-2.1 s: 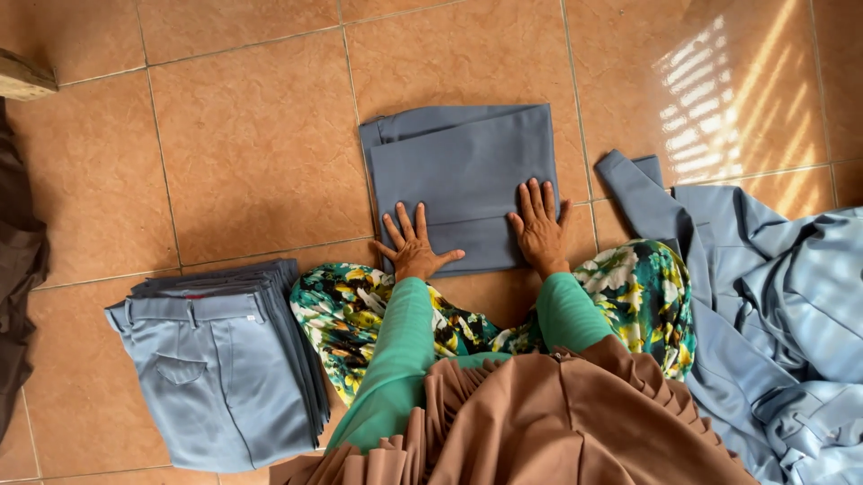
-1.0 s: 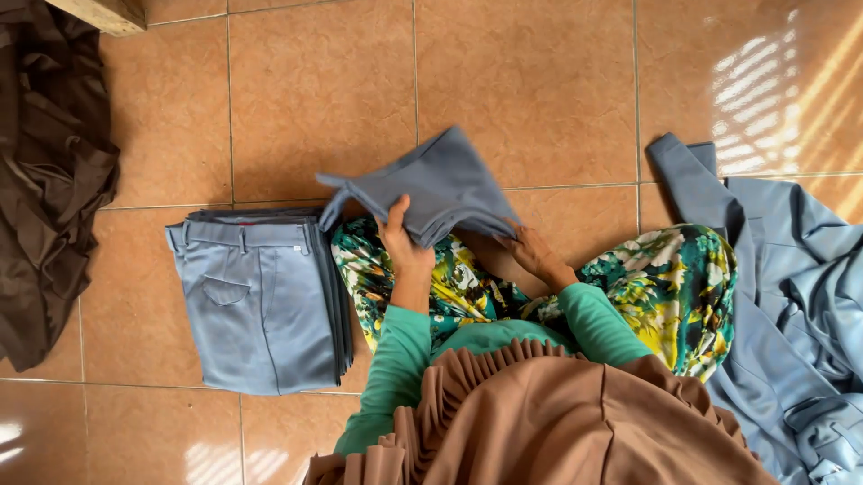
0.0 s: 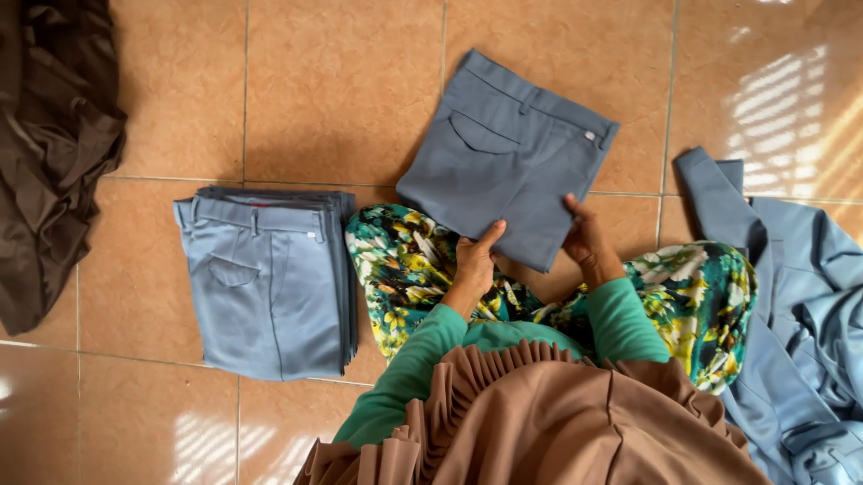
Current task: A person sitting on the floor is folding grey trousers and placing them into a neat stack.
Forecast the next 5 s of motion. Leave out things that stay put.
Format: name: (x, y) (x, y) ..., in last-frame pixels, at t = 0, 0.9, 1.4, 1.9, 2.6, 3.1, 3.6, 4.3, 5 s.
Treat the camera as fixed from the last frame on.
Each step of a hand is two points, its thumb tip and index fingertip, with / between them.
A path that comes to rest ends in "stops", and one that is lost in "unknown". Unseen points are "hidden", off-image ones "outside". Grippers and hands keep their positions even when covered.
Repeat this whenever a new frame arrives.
grey trousers: (510, 159) (210, 289) (259, 296) (255, 288) stops
grey trousers: (766, 310) (766, 310) (766, 310) (766, 310) (766, 310) (766, 310) (766, 310) (771, 339) outside
left hand: (507, 222)/(490, 220) (227, 395)/(216, 376) (280, 381)/(262, 380) (262, 300)/(214, 298) (343, 201)/(313, 179) (441, 178)/(422, 152) (622, 211)/(627, 181) (767, 310)/(774, 291) (787, 270)/(753, 254)
right hand: (564, 188)/(554, 192) (282, 199)/(282, 154) (311, 230)/(308, 201) (285, 244)/(257, 221) (353, 197)/(342, 166) (453, 184)/(460, 149) (632, 197)/(662, 173) (770, 341)/(776, 342) outside

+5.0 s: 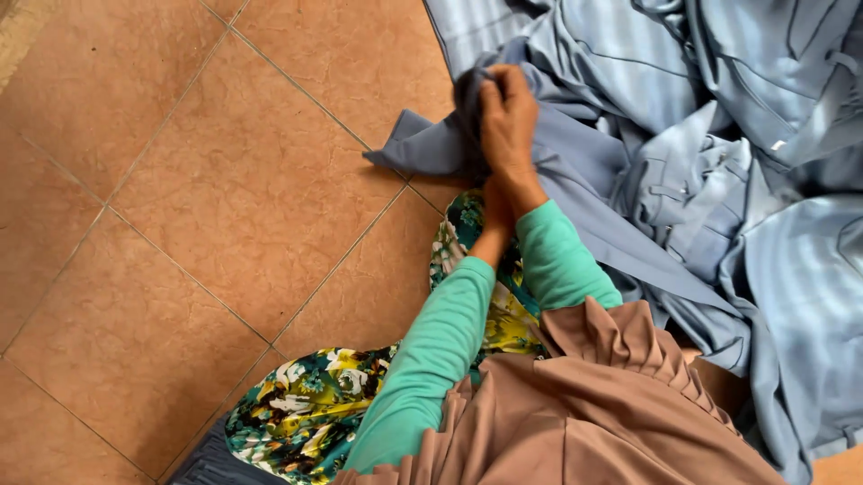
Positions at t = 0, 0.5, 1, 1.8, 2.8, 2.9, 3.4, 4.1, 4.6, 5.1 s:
grey trousers: (560, 175) (456, 146) (377, 169) (304, 222) (237, 288) (242, 282) (309, 292) (243, 312) (245, 303) (188, 402)
left hand: (520, 167)/(499, 169) (319, 142)/(319, 146) (384, 234)/(384, 201) (207, 273)/(205, 275) (185, 409)/(206, 398) (224, 360)/(197, 386) (295, 310)/(309, 308) (277, 365)/(241, 357) (285, 350)/(269, 349) (223, 420)/(228, 401)
right hand: (487, 81)/(486, 76) (477, 196)/(484, 169) (312, 133)/(343, 93) (363, 210)/(367, 173) (300, 220)/(309, 177) (307, 227)/(320, 203) (413, 171)/(428, 184) (268, 289)/(234, 287) (275, 301)/(275, 293) (206, 294)/(210, 287)

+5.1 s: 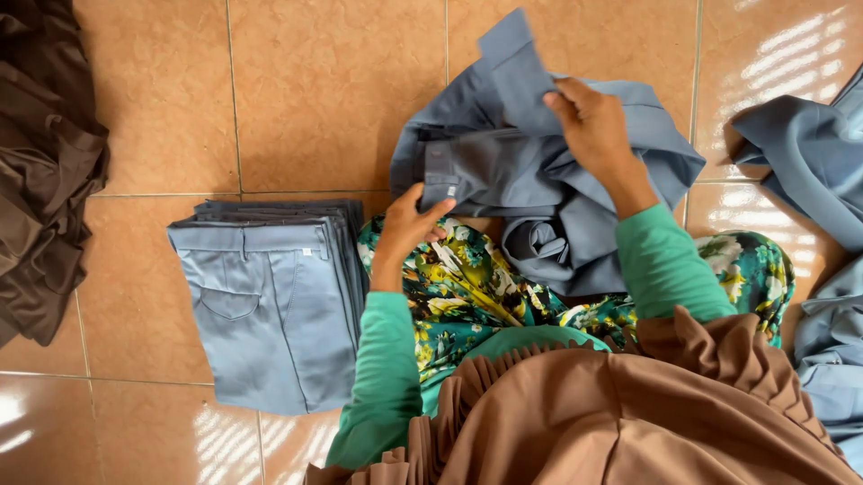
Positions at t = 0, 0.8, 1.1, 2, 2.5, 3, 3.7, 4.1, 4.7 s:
grey trousers: (553, 168) (523, 144) (520, 135) (526, 150) (831, 98) (526, 131) (515, 141) (479, 149) (477, 135)
left hand: (452, 202)/(444, 191) (404, 169)/(368, 197) (409, 168)/(349, 174) (427, 161)/(356, 144) (683, 79)/(642, 18) (360, 166)/(325, 148) (463, 157)/(461, 166) (332, 173)/(340, 184) (333, 156)/(346, 176)
right hand: (550, 97)/(550, 95) (438, 186)/(426, 184) (471, 201)/(482, 182) (548, 164)/(551, 165) unknown

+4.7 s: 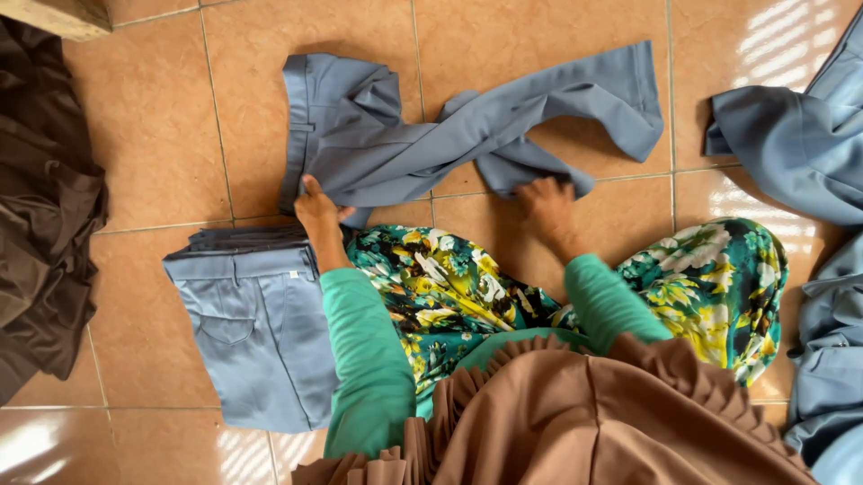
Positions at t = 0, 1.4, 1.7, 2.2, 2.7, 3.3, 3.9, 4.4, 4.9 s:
grey trousers: (445, 141) (452, 151) (464, 133) (435, 144) (450, 119) (445, 147) (458, 149) stops
left hand: (303, 177)/(321, 194) (312, 183)/(304, 197) (315, 186)/(310, 195) (314, 190)/(307, 200) (272, 190)/(281, 181) (436, 208)/(429, 179) (457, 213)/(456, 210) (468, 220)/(464, 207) (471, 222)/(465, 195)
right hand: (532, 207)/(519, 182) (633, 153)/(630, 149) (630, 43)/(634, 23) (575, 44)/(579, 11) (673, 162)/(677, 159) (617, 194)/(634, 183) (644, 188)/(652, 187) (657, 192)/(686, 172) (634, 164)/(649, 155)

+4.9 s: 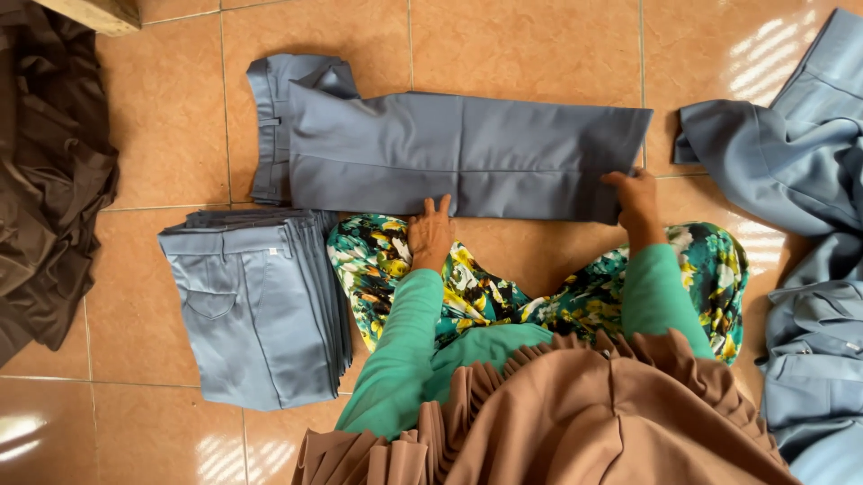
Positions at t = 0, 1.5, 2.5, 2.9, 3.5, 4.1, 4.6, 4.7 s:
grey trousers: (445, 152) (454, 150) (465, 141) (563, 140) (519, 143) (518, 149) (439, 166) (435, 145)
left hand: (452, 223)/(448, 196) (583, 265)/(587, 260) (473, 210)/(467, 182) (573, 218)/(573, 197) (457, 179)/(454, 186) (475, 207)/(446, 200) (434, 173)/(427, 151) (458, 147)/(443, 119)
right hand: (606, 175)/(621, 168) (501, 177)/(506, 162) (627, 191)/(637, 191) (739, 123)/(753, 153) (529, 209)/(535, 179) (540, 237)/(557, 190) (515, 225)/(509, 216) (513, 212)/(510, 212)

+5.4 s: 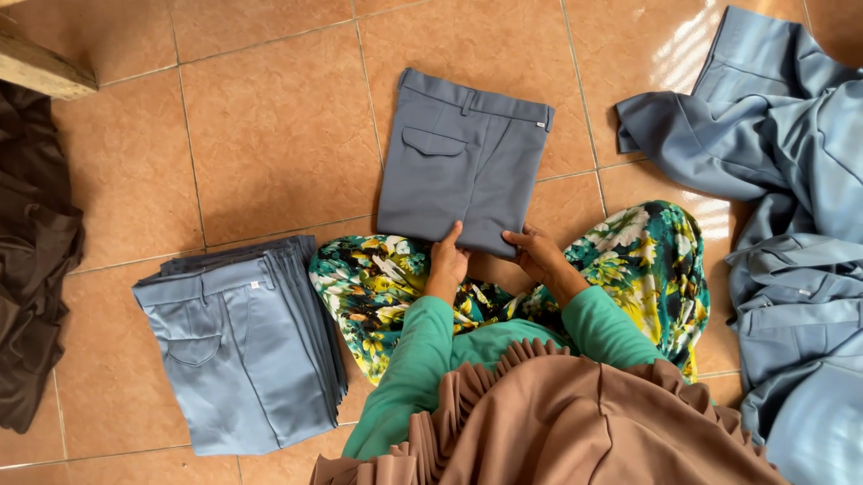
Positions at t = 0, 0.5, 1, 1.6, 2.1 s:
grey trousers: (462, 164) (462, 209) (223, 277) (223, 374) (221, 369)
left hand: (463, 215)/(455, 223) (452, 228)/(443, 225) (205, 348)/(189, 326) (258, 447)/(237, 459) (225, 391)/(170, 404)
right hand: (501, 233)/(504, 218) (536, 170)/(540, 170) (305, 143)/(305, 117) (267, 298)/(257, 259) (267, 285)/(241, 262)

